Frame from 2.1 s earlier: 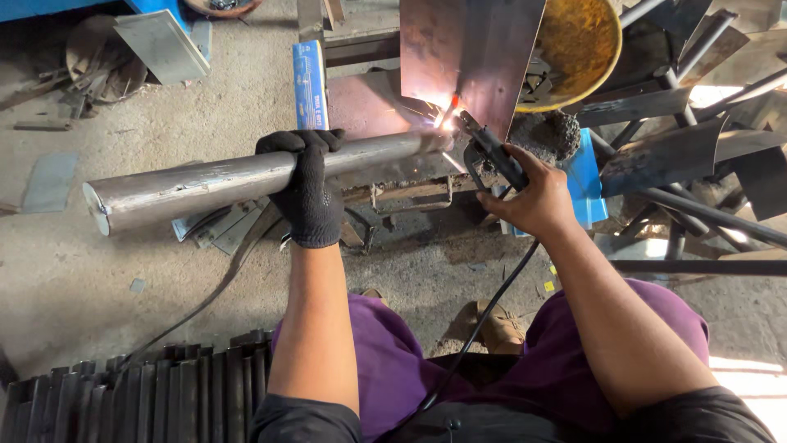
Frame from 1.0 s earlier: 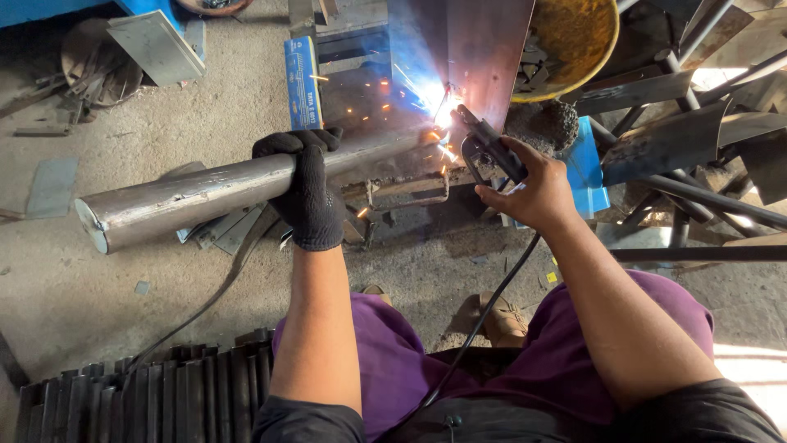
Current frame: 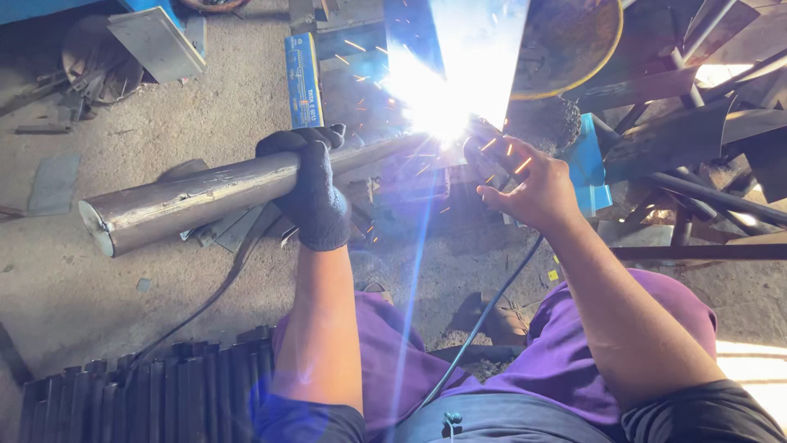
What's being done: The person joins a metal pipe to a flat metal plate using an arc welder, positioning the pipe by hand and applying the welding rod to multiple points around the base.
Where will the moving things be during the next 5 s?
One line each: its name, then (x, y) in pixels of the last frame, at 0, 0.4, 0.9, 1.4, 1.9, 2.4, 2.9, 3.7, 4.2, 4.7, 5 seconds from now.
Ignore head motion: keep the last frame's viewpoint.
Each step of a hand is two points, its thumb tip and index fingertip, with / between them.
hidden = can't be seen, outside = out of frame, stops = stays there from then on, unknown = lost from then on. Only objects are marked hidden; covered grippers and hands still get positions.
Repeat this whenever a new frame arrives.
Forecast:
steel pipe with attached metal plate: (344, 160) (348, 159) (353, 153) (361, 146) (337, 144) (337, 143) (361, 145) (361, 148) (360, 151) (351, 148) (348, 149)
black electrode holder with cable: (494, 150) (494, 152) (485, 161) (483, 161) (481, 164) (475, 174) (473, 173) (471, 165) (468, 168) (461, 161) (459, 160)
left hand: (321, 145)/(297, 141) (317, 142)/(297, 139) (319, 125)/(304, 136) (335, 121)/(314, 128) (355, 110)/(337, 115) (359, 109)/(338, 114) (328, 122)/(305, 129) (351, 143)/(320, 137) (335, 139)/(314, 138) (297, 150)/(278, 150) (281, 157)/(263, 157)
right hand: (482, 191)/(501, 136) (483, 192)/(487, 138) (476, 200)/(500, 147) (471, 201)/(497, 148) (468, 202)/(498, 152) (465, 211)/(489, 168) (465, 211)/(486, 169) (467, 211)/(488, 169) (468, 210)/(481, 169) (471, 200)/(475, 165) (472, 197)/(475, 164)

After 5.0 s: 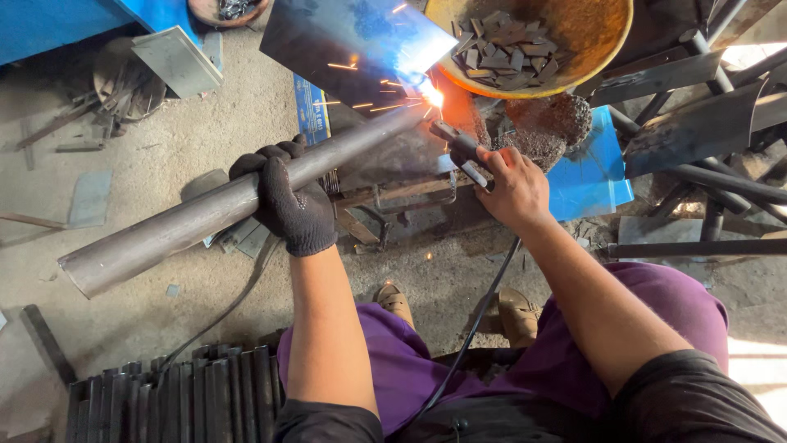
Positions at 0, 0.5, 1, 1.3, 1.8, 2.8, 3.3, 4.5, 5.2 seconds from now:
steel pipe with attached metal plate: (342, 148) (342, 144) (341, 145) (341, 145) (338, 146) (337, 146) (378, 165) (462, 210) (452, 207)
black electrode holder with cable: (465, 150) (467, 147) (466, 144) (466, 145) (465, 143) (515, 120) (535, 127) (516, 127) (518, 129)
left hand: (274, 160)/(258, 160) (262, 163)/(250, 164) (253, 171)/(247, 170) (254, 169)/(245, 170) (254, 171)/(244, 175) (256, 172)/(242, 172) (374, 187)/(356, 172) (478, 313)/(490, 305) (470, 319)/(482, 300)
right hand: (480, 188)/(481, 153) (488, 171)/(481, 152) (486, 168)/(482, 151) (484, 167)/(480, 152) (484, 168)/(481, 153) (521, 142)/(529, 120) (551, 136)/(540, 120) (523, 158)/(532, 122) (525, 148)/(534, 118)

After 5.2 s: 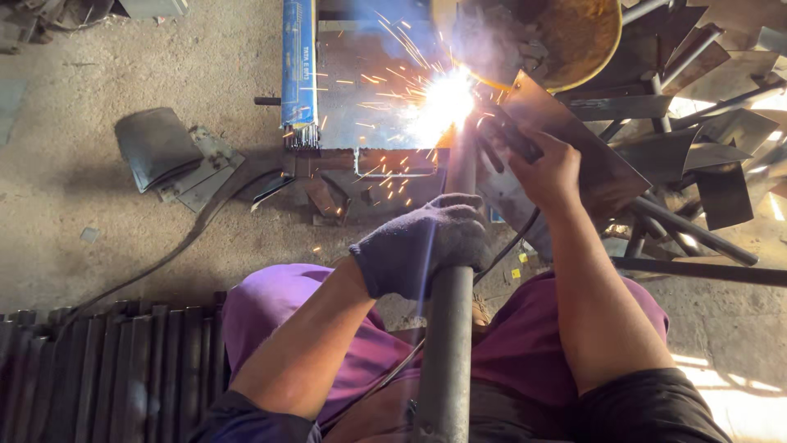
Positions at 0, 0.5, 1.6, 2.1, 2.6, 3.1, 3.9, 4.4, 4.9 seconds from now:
steel pipe with attached metal plate: (461, 178) (455, 177) (456, 176) (456, 177) (457, 178) (462, 177) (448, 174) (454, 189) (450, 190)
left hand: (460, 289)/(477, 270) (458, 275)/(471, 262) (460, 273)/(473, 252) (464, 277)/(476, 253) (466, 274)/(475, 253) (468, 275)/(475, 250) (457, 262)/(450, 242) (453, 273)/(455, 261) (427, 246)/(447, 235)

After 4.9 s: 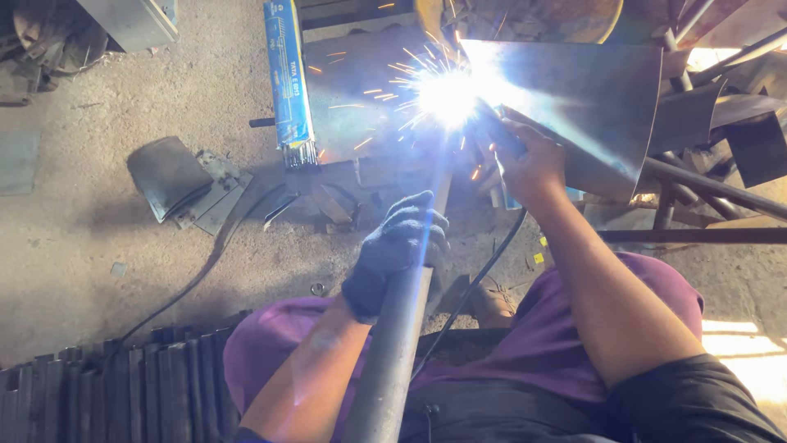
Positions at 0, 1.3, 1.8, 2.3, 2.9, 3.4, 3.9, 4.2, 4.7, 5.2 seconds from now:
steel pipe with attached metal plate: (438, 187) (448, 194) (448, 195) (447, 195) (442, 185) (387, 79) (375, 54) (379, 37) (391, 24) (391, 24)
black electrode holder with cable: (497, 130) (496, 133) (498, 132) (497, 131) (530, 104) (726, 128) (676, 112) (663, 119) (570, 148) (556, 152)
left hand: (421, 247)/(440, 234) (471, 292)/(466, 281) (467, 282)/(468, 276) (467, 286)/(465, 276) (471, 275)/(466, 263) (429, 19)/outside outside/(426, 4) outside/(418, 0) (325, 56)/(315, 41) (274, 138)/(271, 149)
right hand: (496, 146)/(505, 119) (501, 152)/(516, 125) (500, 154)/(511, 128) (502, 150)/(511, 126) (534, 132)/(532, 97) outside/(694, 108) (659, 149)/(663, 104) (613, 146)/(632, 114) (556, 172)/(589, 135) (537, 177)/(566, 146)

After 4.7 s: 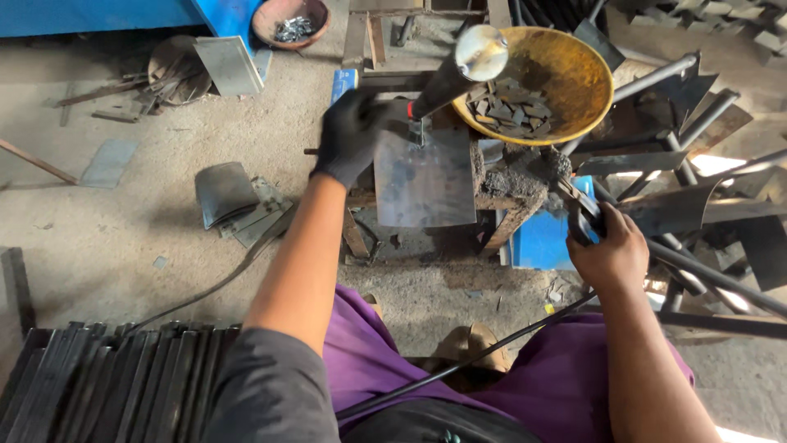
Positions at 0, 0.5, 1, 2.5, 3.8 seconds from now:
black electrode holder with cable: (583, 212) (573, 217) (566, 216) (537, 245) (514, 269)
long thin welding rod: hidden hidden hidden (480, 239) (454, 202)
left hand: (385, 113)/(379, 102) (330, 177)/(326, 186) (336, 180)/(333, 186) (454, 253)/(448, 248) (394, 205)/(392, 200)
right hand: (570, 231)/(601, 202) (554, 237)/(583, 214) (549, 235)/(575, 210) (523, 262)/(543, 231) (512, 278)/(503, 246)

